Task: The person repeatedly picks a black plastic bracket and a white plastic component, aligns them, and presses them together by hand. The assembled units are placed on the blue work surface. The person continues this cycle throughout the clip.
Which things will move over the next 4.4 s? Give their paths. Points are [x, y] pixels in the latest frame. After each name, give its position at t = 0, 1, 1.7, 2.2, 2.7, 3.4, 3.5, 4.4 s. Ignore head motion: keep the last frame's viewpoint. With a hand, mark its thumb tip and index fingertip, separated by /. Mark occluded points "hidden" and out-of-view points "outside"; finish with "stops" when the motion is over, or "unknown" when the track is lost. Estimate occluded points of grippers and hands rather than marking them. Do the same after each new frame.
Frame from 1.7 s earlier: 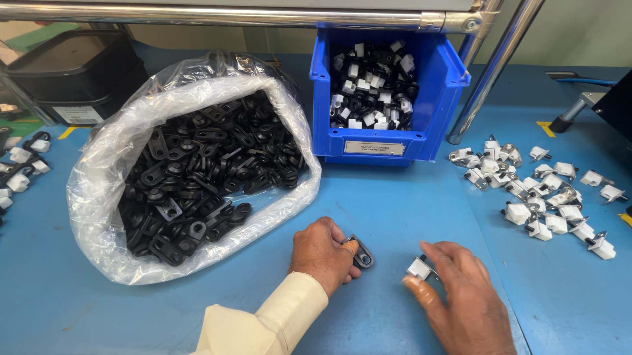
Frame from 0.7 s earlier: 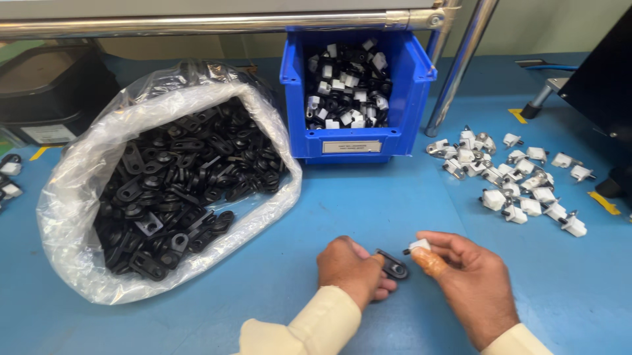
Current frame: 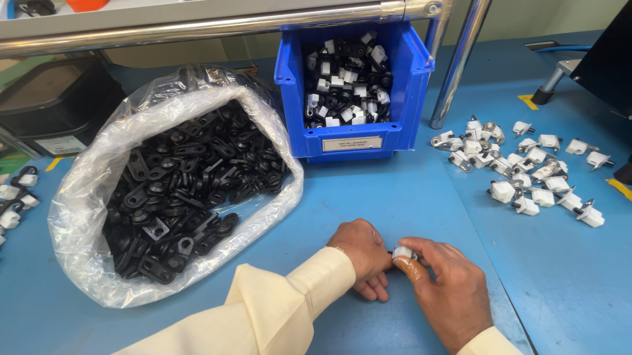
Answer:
white plastic component with metal tab: [403, 253] [401, 244] [399, 257] [396, 258] [392, 263] [390, 246] [390, 243] [389, 240]
left hand: [392, 260]/[384, 269] [389, 263]/[384, 265] [393, 273]/[376, 264] [383, 266]/[376, 271] [376, 253]/[372, 271] [389, 275]/[381, 271] [377, 273]/[377, 268] [382, 256]/[383, 261]
right hand: [404, 261]/[408, 241] [402, 247]/[397, 233] [396, 265]/[395, 240] [391, 261]/[396, 242] [388, 269]/[388, 251] [392, 251]/[386, 233] [400, 249]/[384, 231] [388, 242]/[383, 232]

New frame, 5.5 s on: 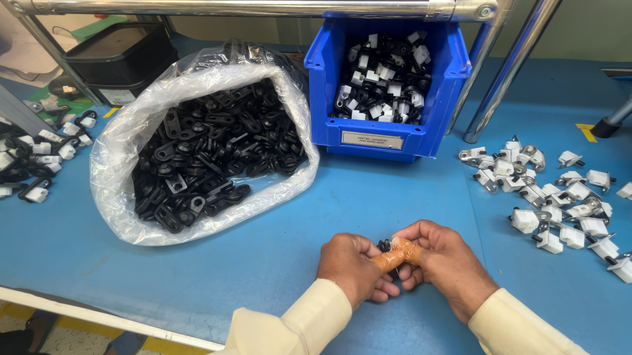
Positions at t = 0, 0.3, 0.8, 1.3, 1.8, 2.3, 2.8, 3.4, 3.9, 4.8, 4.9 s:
black plastic bracket: [388, 255] [390, 266] [378, 256] [387, 262] [379, 258] [388, 251] [386, 252] [386, 254] [403, 254] [406, 255] [409, 253]
white plastic component with metal tab: [395, 246] [391, 251] [381, 250] [386, 256] [379, 257] [388, 250] [385, 250] [384, 256] [403, 255] stops
left hand: [395, 254]/[387, 267] [388, 253]/[389, 270] [390, 260]/[380, 262] [391, 272]/[385, 250] [390, 272]/[377, 252] [397, 264]/[384, 245] [395, 263]/[379, 246] [392, 268]/[388, 245] [388, 257]/[389, 253] [410, 261]/[398, 259] [414, 260]/[402, 259]
right hand: [398, 241]/[395, 247] [395, 242]/[392, 242] [390, 235]/[387, 236] [396, 248]/[399, 267] [400, 271]/[395, 252] [406, 256]/[401, 268] [404, 260]/[397, 265] [404, 256]/[401, 267] [433, 229]/[418, 246] [423, 238]/[417, 255] [431, 238]/[421, 252]

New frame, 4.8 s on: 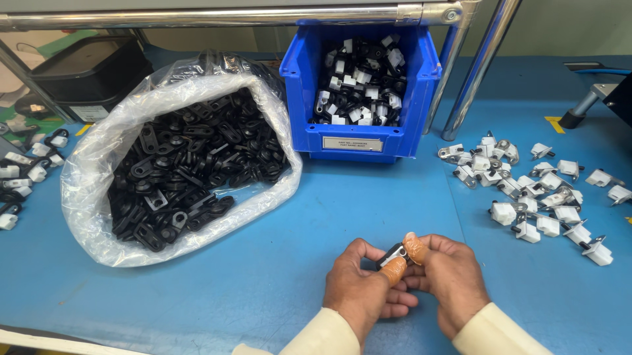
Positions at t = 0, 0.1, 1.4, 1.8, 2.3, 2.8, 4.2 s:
white plastic component with metal tab: [393, 257] [396, 254] [399, 244] [398, 254] [393, 251] [387, 251] hidden
left hand: [398, 260]/[387, 259] [402, 259]/[391, 259] [397, 245]/[389, 252] [409, 274]/[386, 243] [402, 269]/[392, 247] [381, 254]/[377, 249] [308, 267]/[311, 260]
right hand: [410, 236]/[405, 254] [418, 235]/[409, 250] [416, 246]/[404, 253] [419, 245]/[409, 248] [410, 239]/[405, 241] [394, 259]/[395, 239] [533, 305]/[540, 292]

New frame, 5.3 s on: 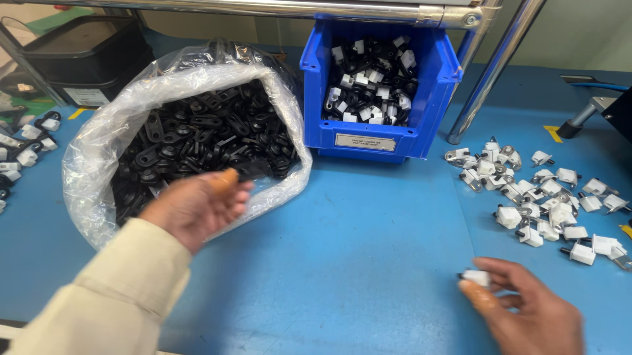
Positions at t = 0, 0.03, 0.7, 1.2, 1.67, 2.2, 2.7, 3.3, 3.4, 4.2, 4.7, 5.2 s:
black plastic bracket: [249, 175] [250, 181] [334, 247] [381, 257] [399, 264] hidden hidden [384, 246] [384, 246] [388, 258] [390, 260] [387, 256]
white plastic component with metal tab: [475, 279] [466, 278] [438, 265] [421, 250] [403, 247] [398, 255] [398, 247] [391, 241] stops
left hand: [232, 174]/[240, 180] [243, 180]/[251, 187] [330, 239]/[326, 236] [370, 250]/[359, 249] [393, 260]/[379, 269] [376, 253]/[382, 265] [382, 260]/[378, 256] [378, 265]/[375, 257] [378, 259]/[376, 258] [392, 252]/[375, 257] [391, 264]/[387, 245] [395, 252]/[386, 267]
right hand: [468, 288]/[480, 264] [460, 286]/[472, 263] [428, 272]/[441, 251] [418, 257]/[422, 238] [400, 253]/[404, 234] [394, 262]/[396, 241] [394, 256]/[391, 233] [407, 246]/[390, 233] [404, 244]/[389, 233] [386, 240]/[385, 238] [390, 236]/[393, 249] [394, 237]/[393, 244]

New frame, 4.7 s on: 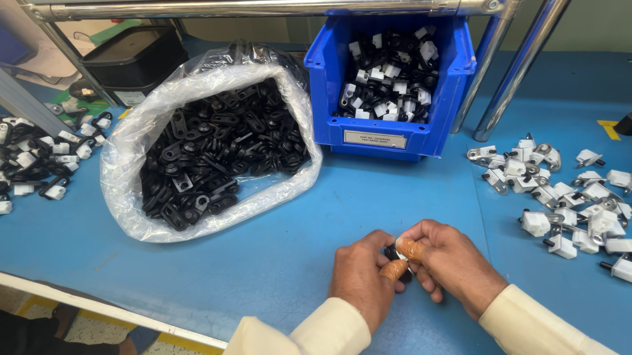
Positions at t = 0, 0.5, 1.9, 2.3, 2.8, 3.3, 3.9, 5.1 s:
black plastic bracket: [398, 262] [396, 258] [382, 256] [385, 264] [372, 258] [382, 253] [373, 242] [401, 254]
white plastic component with metal tab: [401, 250] [400, 246] [383, 249] [383, 259] [371, 253] [382, 249] [370, 239] [405, 259]
left hand: [397, 266]/[395, 247] [404, 254]/[394, 269] [388, 266]/[384, 243] [387, 269]/[384, 247] [375, 263]/[371, 243] [389, 262]/[377, 240] [378, 251]/[362, 236] [406, 260]/[400, 254]
right hand: [399, 238]/[403, 251] [405, 239]/[404, 246] [397, 250]/[395, 262] [400, 255]/[399, 267] [396, 273]/[392, 262] [403, 257]/[396, 263] [400, 242]/[388, 250] [418, 241]/[414, 252]

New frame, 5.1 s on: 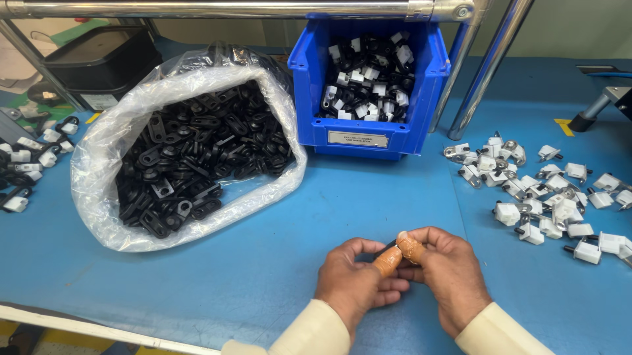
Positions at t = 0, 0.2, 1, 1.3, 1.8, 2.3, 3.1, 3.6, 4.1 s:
black plastic bracket: [387, 249] [394, 248] [398, 241] [398, 241] [400, 248] [399, 243] hidden hidden hidden
white plastic component with metal tab: [391, 253] [393, 253] [398, 240] [399, 240] [398, 251] [400, 243] hidden hidden hidden
white plastic component with metal tab: hidden hidden hidden hidden hidden hidden hidden [481, 232] [497, 256]
left hand: [393, 254]/[387, 249] [397, 257]/[388, 254] [398, 245]/[393, 254] [401, 246]/[397, 253] [389, 231]/[394, 254] [401, 255]/[397, 239] [314, 279]/[316, 271] [227, 207]/[230, 200] [264, 180]/[267, 159]
right hand: [402, 235]/[399, 247] [412, 224]/[402, 241] [424, 222]/[409, 241] [412, 226]/[405, 245] [410, 233]/[404, 234] [419, 240]/[411, 239] [395, 181]/[390, 178] [477, 239]/[487, 224] [491, 262]/[485, 241]

